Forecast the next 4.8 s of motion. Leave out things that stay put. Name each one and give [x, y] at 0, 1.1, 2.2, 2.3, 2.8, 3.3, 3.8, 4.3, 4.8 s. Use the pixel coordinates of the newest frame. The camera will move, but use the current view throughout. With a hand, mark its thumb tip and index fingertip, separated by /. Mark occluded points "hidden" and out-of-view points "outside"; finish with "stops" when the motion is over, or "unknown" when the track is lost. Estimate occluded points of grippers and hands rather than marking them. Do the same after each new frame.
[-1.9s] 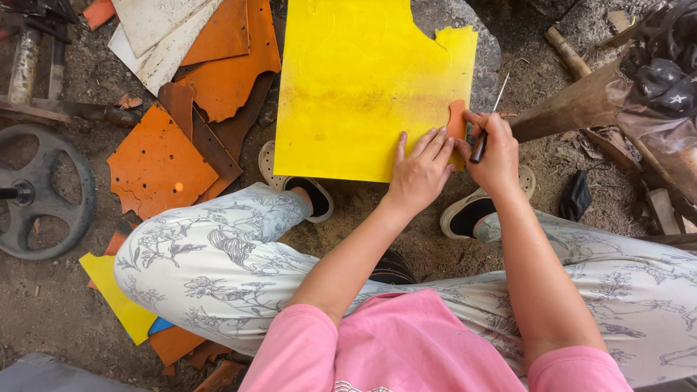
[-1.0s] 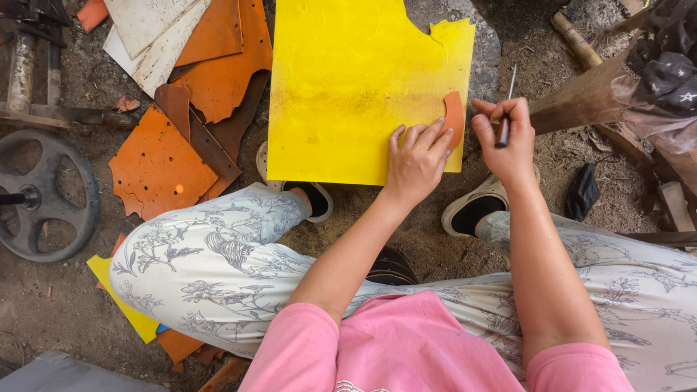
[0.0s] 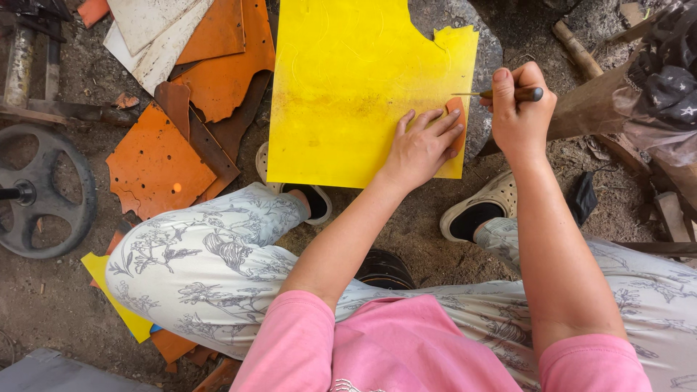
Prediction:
awl with dark wooden handle: [507, 95] [493, 78] [497, 178] [490, 187] [472, 171] [498, 160] [510, 179] [509, 170] [508, 170]
left hand: [452, 153]/[460, 127] [454, 157]/[458, 131] [450, 142]/[457, 126] [447, 134]/[460, 122] [443, 134]/[448, 131] [445, 134]/[445, 134] [447, 130]/[445, 131] [455, 123]/[445, 135] [453, 124]/[445, 131]
right hand: [500, 69]/[503, 89] [482, 57]/[494, 80] [492, 152]/[497, 179] [488, 161]/[491, 186] [468, 152]/[475, 178] [485, 142]/[496, 167] [497, 151]/[507, 178] [497, 141]/[506, 166] [497, 141]/[505, 167]

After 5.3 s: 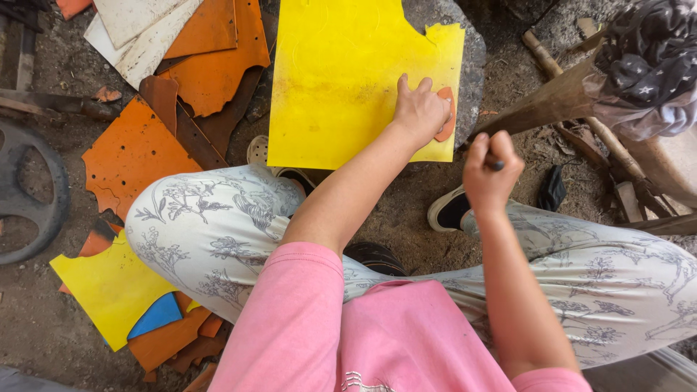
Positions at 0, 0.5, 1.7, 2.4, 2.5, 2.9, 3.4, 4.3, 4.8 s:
small curved orange template: [449, 114] [446, 100] [448, 106] [449, 105] stops
awl with dark wooden handle: [489, 160] [555, 127] [467, 75] [474, 78] [471, 83] [468, 72] [480, 64] [508, 88] [493, 161]
left hand: [441, 114]/[434, 120] [458, 144]/[453, 138] [457, 144]/[455, 126] [460, 148]/[458, 129] [460, 145]/[458, 124] [461, 147]/[459, 129] [458, 145]/[457, 125] [453, 138]/[453, 120] [449, 132]/[449, 120]
right hand: [483, 134]/[484, 157] [556, 99]/[549, 123] [448, 70]/[462, 77] [459, 67]/[474, 81] [457, 72]/[472, 87] [447, 64]/[465, 72] [468, 48]/[486, 69] [500, 70]/[514, 94] [487, 138]/[494, 162]

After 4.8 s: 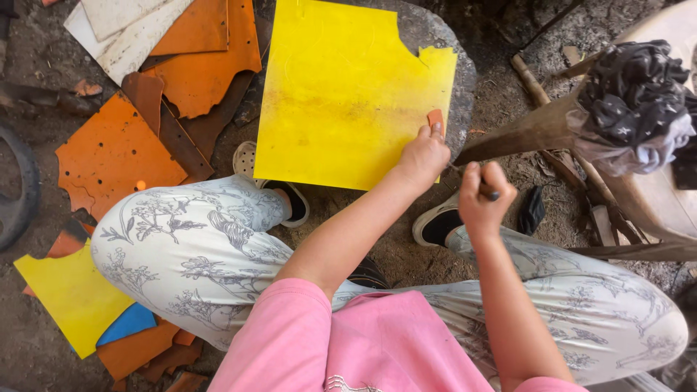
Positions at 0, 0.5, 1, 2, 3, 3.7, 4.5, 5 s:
small curved orange template: [436, 121] [432, 137] [450, 129] [437, 118] [400, 137] [396, 133] [398, 132] [403, 133]
awl with dark wooden handle: [478, 185] [472, 152] [471, 142] [474, 133] [494, 144] [443, 137] [475, 130] [509, 133]
left hand: [437, 152]/[438, 139] [355, 118]/[351, 99] [304, 118]/[298, 101] [343, 99]/[339, 86] [396, 127]/[400, 121] [375, 146]/[380, 136] [374, 142]/[379, 132] [395, 145]/[395, 130]
right hand: [474, 163]/[479, 187] [450, 145]/[461, 145] [445, 145]/[465, 140] [447, 130]/[462, 131] [473, 133]/[489, 137] [420, 139]/[437, 136] [459, 117]/[468, 123] [522, 127]/[515, 127]

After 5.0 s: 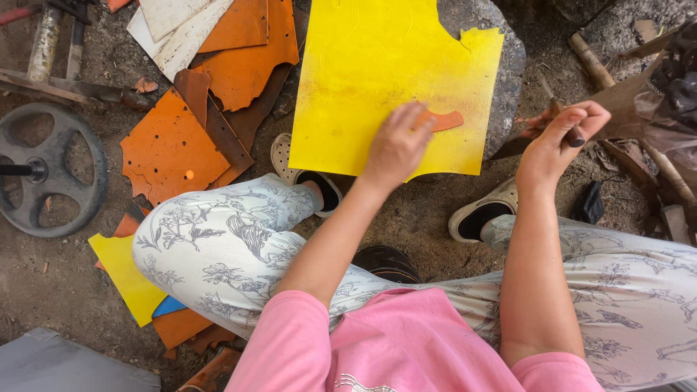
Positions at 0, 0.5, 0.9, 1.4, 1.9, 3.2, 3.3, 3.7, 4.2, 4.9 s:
awl with dark wooden handle: [563, 120] [479, 103] [469, 102] [589, 104] [631, 138] [466, 102] [465, 101] [479, 95] [499, 97] [496, 157]
left hand: [432, 134]/[432, 118] [442, 145]/[447, 129] [437, 143]/[447, 129] [438, 144]/[444, 129] [415, 127]/[421, 112] [436, 145]/[445, 125] [434, 145]/[444, 126] [432, 144]/[444, 126] [430, 141]/[444, 125] [440, 131]/[438, 129]
right hand: [579, 112]/[571, 112] [472, 89]/[482, 102] [467, 87]/[475, 100] [580, 92]/[582, 95] [631, 125]/[634, 124] [460, 89]/[469, 103] [459, 87]/[468, 102] [470, 86]/[483, 94] [492, 85]/[504, 99] [493, 144]/[499, 163]

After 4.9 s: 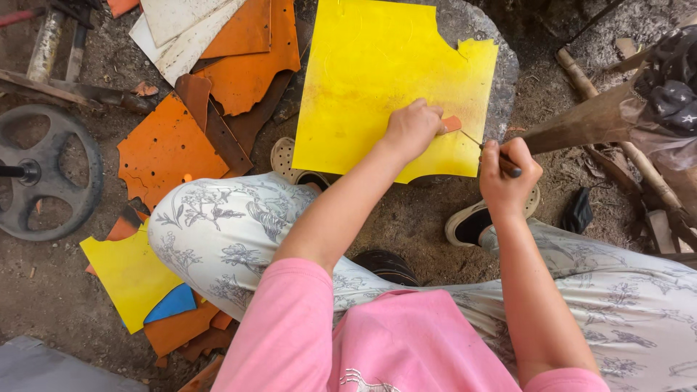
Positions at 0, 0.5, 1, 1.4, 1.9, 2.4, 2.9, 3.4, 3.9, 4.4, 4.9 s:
small curved orange template: [446, 125] [445, 125] [443, 127] [447, 126] [451, 124] [434, 117] [435, 113] [435, 113] [443, 116] [437, 118] [436, 118]
awl with dark wooden handle: [493, 156] [444, 153] [452, 144] [490, 139] [515, 127] [461, 101] [450, 101] [440, 127] [465, 88] [457, 92] [466, 97]
left hand: [440, 133]/[438, 131] [433, 128]/[435, 126] [422, 130]/[427, 128] [431, 132]/[432, 124] [439, 128]/[438, 127] [458, 160]/[444, 126] [469, 158]/[447, 126] [463, 152]/[467, 125] [463, 159]/[447, 139] [458, 159]/[443, 136] [453, 158]/[441, 137]
right hand: [490, 143]/[496, 161] [436, 138]/[446, 155] [440, 130]/[452, 145] [482, 126]/[492, 142] [509, 116]/[520, 131] [456, 90]/[468, 107] [443, 88]/[462, 107] [431, 114]/[448, 130] [461, 75]/[474, 92] [448, 82]/[462, 95] [459, 84]/[474, 101]

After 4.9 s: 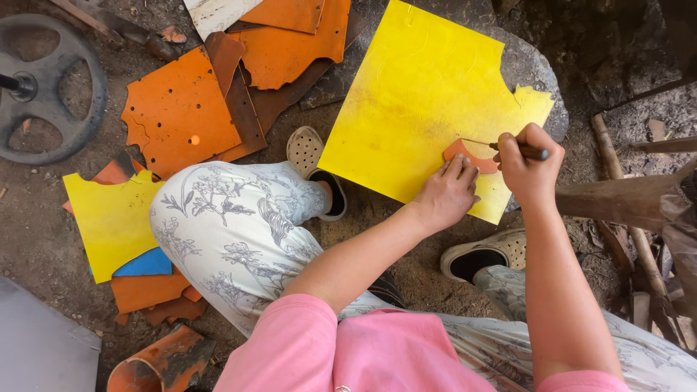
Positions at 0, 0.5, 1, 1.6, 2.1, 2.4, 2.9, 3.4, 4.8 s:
small curved orange template: [469, 157] [469, 156] [473, 161] [421, 142] [426, 131] [414, 136] [423, 135] [425, 136] [437, 142]
awl with dark wooden handle: [509, 148] [575, 166] [625, 178] [596, 159] [583, 155] [558, 160] [484, 147] [474, 140] [572, 160]
large yellow sheet with notched corner: [432, 110] [432, 110] [432, 110] [432, 110] [432, 110] [432, 110] [432, 110] [432, 110] [447, 120]
left hand: [474, 202]/[469, 177] [473, 184]/[472, 171] [461, 164]/[465, 159] [416, 151]/[414, 135] [425, 124]/[425, 119] [394, 130]/[396, 118] [412, 147]/[411, 135] [415, 147]/[414, 135] [344, 145]/[345, 142]
right hand: [505, 134]/[516, 154] [555, 144]/[559, 150] [621, 163]/[614, 164] [592, 140]/[583, 141] [581, 138]/[573, 140] [554, 141]/[546, 139] [460, 151]/[470, 146] [453, 139]/[462, 140] [549, 149]/[560, 152]

